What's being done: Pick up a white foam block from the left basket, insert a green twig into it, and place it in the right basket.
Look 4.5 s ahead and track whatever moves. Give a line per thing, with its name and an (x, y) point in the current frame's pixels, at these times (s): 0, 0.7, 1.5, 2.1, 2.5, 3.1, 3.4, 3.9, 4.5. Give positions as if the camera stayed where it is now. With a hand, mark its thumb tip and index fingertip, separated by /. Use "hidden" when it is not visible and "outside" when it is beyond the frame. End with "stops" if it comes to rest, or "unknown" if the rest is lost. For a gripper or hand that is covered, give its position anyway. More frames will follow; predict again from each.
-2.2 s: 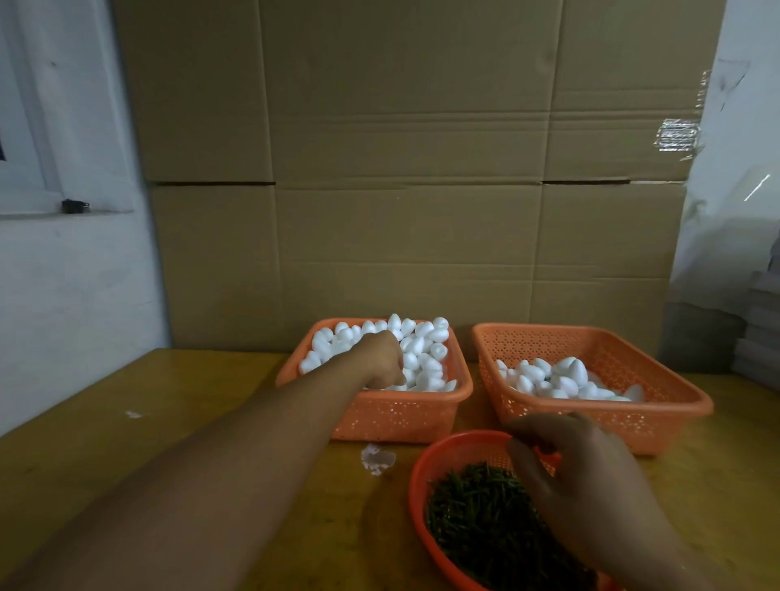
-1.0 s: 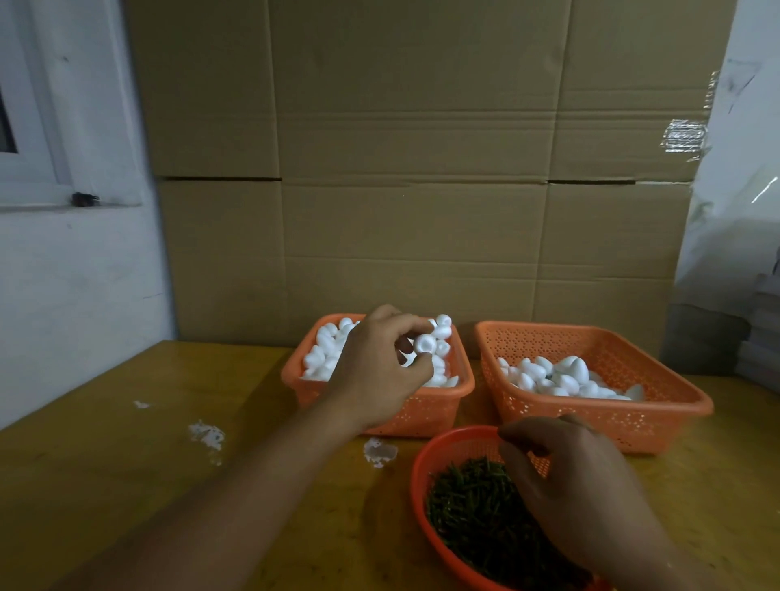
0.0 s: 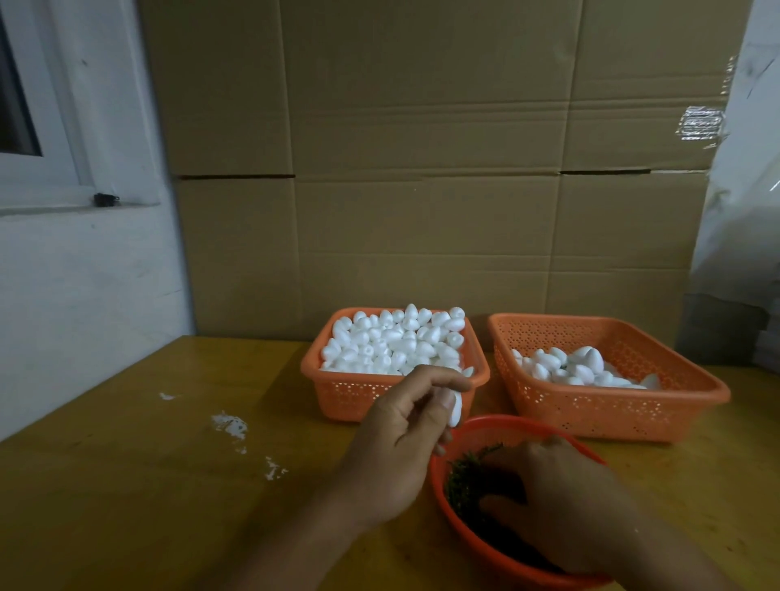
white egg-shaped foam block: (453, 408) (460, 399) (441, 386) (452, 397) (462, 408) (469, 409) (471, 407) (475, 388) (472, 390)
left hand: (455, 401)/(476, 390) (462, 403)/(476, 379) (427, 371)/(455, 386) (438, 370)/(465, 399) (450, 376)/(470, 407) (457, 381)/(472, 408) (464, 389)/(469, 406) (480, 397)/(489, 396) (484, 396)/(485, 418)
right hand: (473, 494)/(475, 479) (494, 464)/(497, 478) (492, 433)/(487, 414) (491, 426)/(480, 411) (485, 433)/(478, 417) (484, 427)/(475, 415) (475, 431)/(464, 418) (476, 424)/(462, 412) (472, 428)/(457, 432)

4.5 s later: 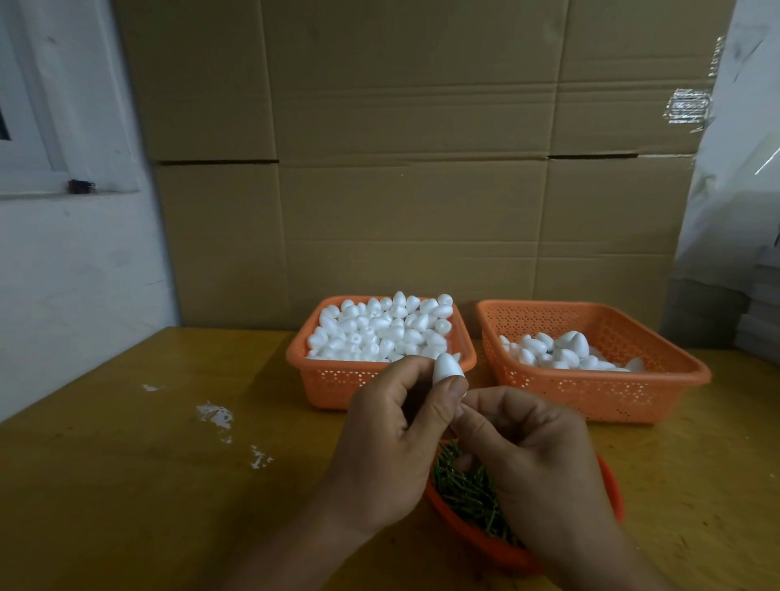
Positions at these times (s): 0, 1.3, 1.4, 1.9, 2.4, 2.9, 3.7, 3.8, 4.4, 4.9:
white egg-shaped foam block: (447, 370) (571, 331) (566, 336) (559, 346) stops
white egg-shaped foam block: hidden hidden hidden hidden hidden hidden hidden hidden (396, 318) (445, 354)
left hand: (465, 379)/(467, 401) (463, 402)/(470, 401) (461, 401)/(468, 400) (461, 401)/(467, 410) (400, 370)/(407, 369) (337, 322)/(343, 323) (336, 341)/(342, 336) (345, 333)/(351, 331) (394, 325)/(399, 312) (443, 369)/(447, 346)
right hand: (453, 411)/(438, 415) (571, 333)/(584, 359) (571, 342)/(584, 361) (587, 340)/(598, 366) (533, 375)/(523, 347) (519, 394)/(510, 367) (514, 398)/(507, 368) (515, 396)/(507, 369) (508, 402)/(504, 372) (496, 433)/(484, 413)

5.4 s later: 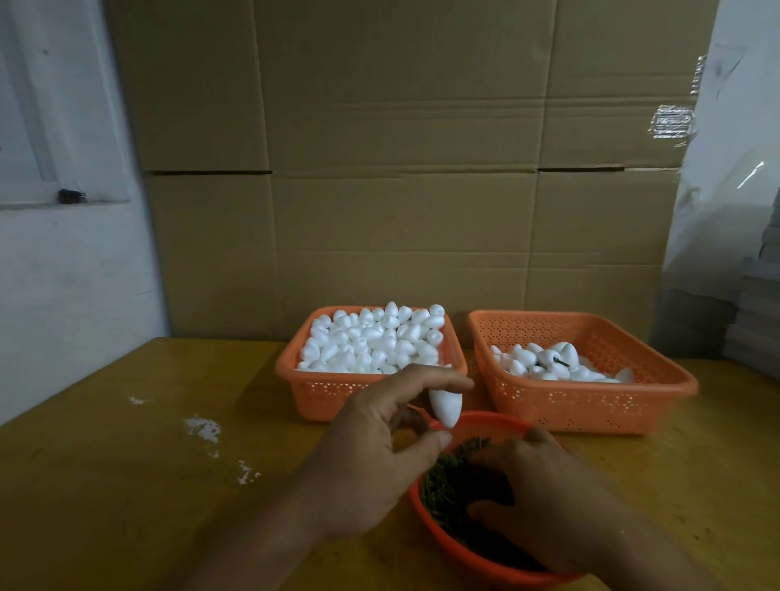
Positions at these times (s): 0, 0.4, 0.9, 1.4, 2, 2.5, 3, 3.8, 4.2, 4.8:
white egg-shaped foam block: (446, 406) (442, 397) (433, 398) (428, 400) (432, 407) (435, 411) (440, 416) (442, 408) (440, 407) (438, 403)
short green twig: hidden hidden hidden hidden (470, 422) (453, 415) (452, 421) hidden hidden hidden
left hand: (452, 435)/(475, 388) (455, 414)/(456, 386) (428, 396)/(445, 375) (421, 384)/(442, 400) (430, 389)/(446, 407) (433, 390)/(452, 414) (438, 397)/(453, 418) (456, 410)/(462, 416) (449, 406)/(459, 418) (452, 404)/(449, 435)
right hand: (460, 495)/(458, 455) (467, 487)/(466, 484) (473, 476)/(487, 476) (474, 467)/(484, 460) (457, 454)/(475, 448) (466, 432)/(452, 416) (457, 434)/(459, 434) (452, 443)/(452, 442) (446, 441)/(448, 441) (443, 440)/(448, 436)

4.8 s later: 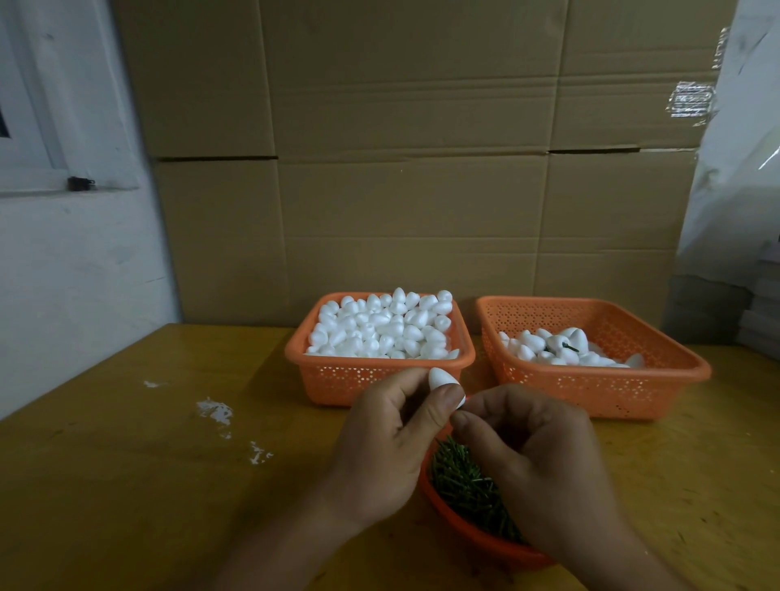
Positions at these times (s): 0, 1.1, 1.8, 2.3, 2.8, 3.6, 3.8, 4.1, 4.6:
white egg-shaped foam block: (446, 385) (478, 347) (542, 331) hidden hidden hidden hidden hidden hidden
left hand: (460, 386)/(457, 416) (468, 405)/(457, 355) (467, 409)/(467, 386) (447, 393)/(460, 400) (379, 349)/(388, 333) (350, 344)/(359, 335) (352, 343)/(361, 319) (367, 328)/(374, 322) (408, 348)/(422, 324)
right hand: (451, 421)/(456, 417) (484, 373)/(483, 382) (555, 335)/(564, 359) (565, 336)/(566, 363) (496, 440)/(478, 396) (493, 463)/(472, 419) (494, 465)/(476, 420) stops

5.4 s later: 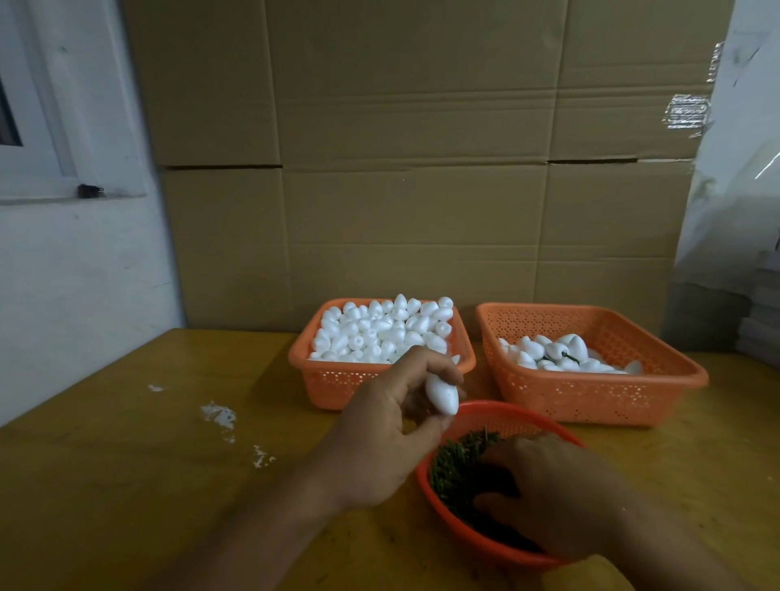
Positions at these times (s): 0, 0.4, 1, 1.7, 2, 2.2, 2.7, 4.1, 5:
white egg-shaped foam block: (442, 394) (452, 391) (437, 385) (437, 387) (442, 394) (447, 400) (454, 407) (448, 382) hidden
short green twig: hidden hidden hidden (469, 392) (468, 396) (467, 403) (468, 411) hidden hidden
left hand: (451, 416)/(462, 385) (462, 404)/(470, 376) (432, 367)/(449, 382) (436, 366)/(452, 390) (442, 372)/(454, 396) (449, 379)/(453, 403) (462, 391)/(453, 406) (465, 387)/(463, 398) (471, 436)/(444, 451)
right hand: (467, 493)/(476, 478) (473, 458)/(483, 471) (485, 437)/(481, 444) (475, 409)/(476, 412) (479, 415)/(476, 407) (483, 426)/(480, 417) (476, 433)/(469, 421) (459, 419)/(448, 422) (564, 346)/(566, 358)

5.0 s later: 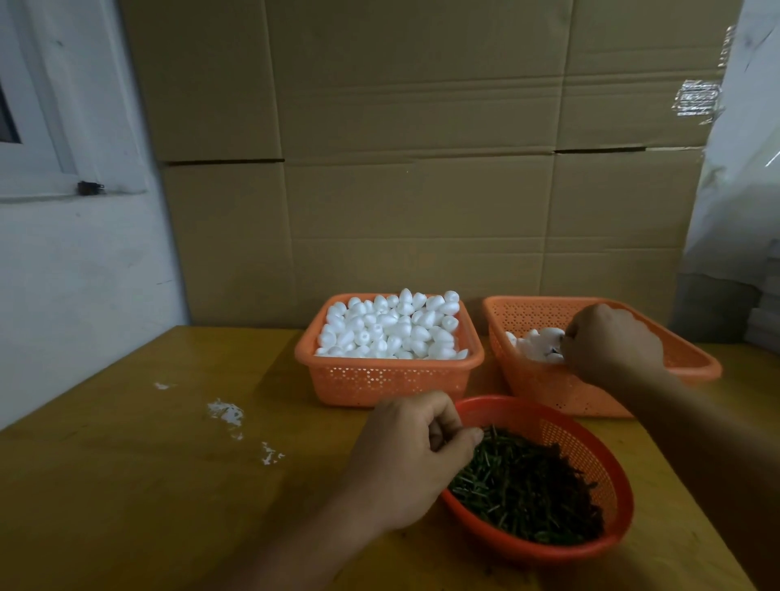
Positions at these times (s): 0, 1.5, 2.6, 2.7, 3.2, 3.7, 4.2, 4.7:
white egg-shaped foam block: hidden hidden hidden (394, 325) (452, 383) (481, 431) (467, 401) (457, 398)
left hand: (484, 431)/(456, 447) (327, 318)/(361, 319) (382, 329)/(387, 319) (394, 334)/(399, 318) (456, 394)/(462, 369) (477, 455)/(501, 420) (477, 408)/(487, 397) (454, 388)/(464, 397)
right hand: (574, 338)/(576, 351) (493, 434)/(477, 393) (491, 434)/(482, 385) (490, 435)/(481, 386) (503, 443)/(490, 444) (494, 489)/(489, 465) (511, 471)/(500, 472) (500, 388)/(536, 449)

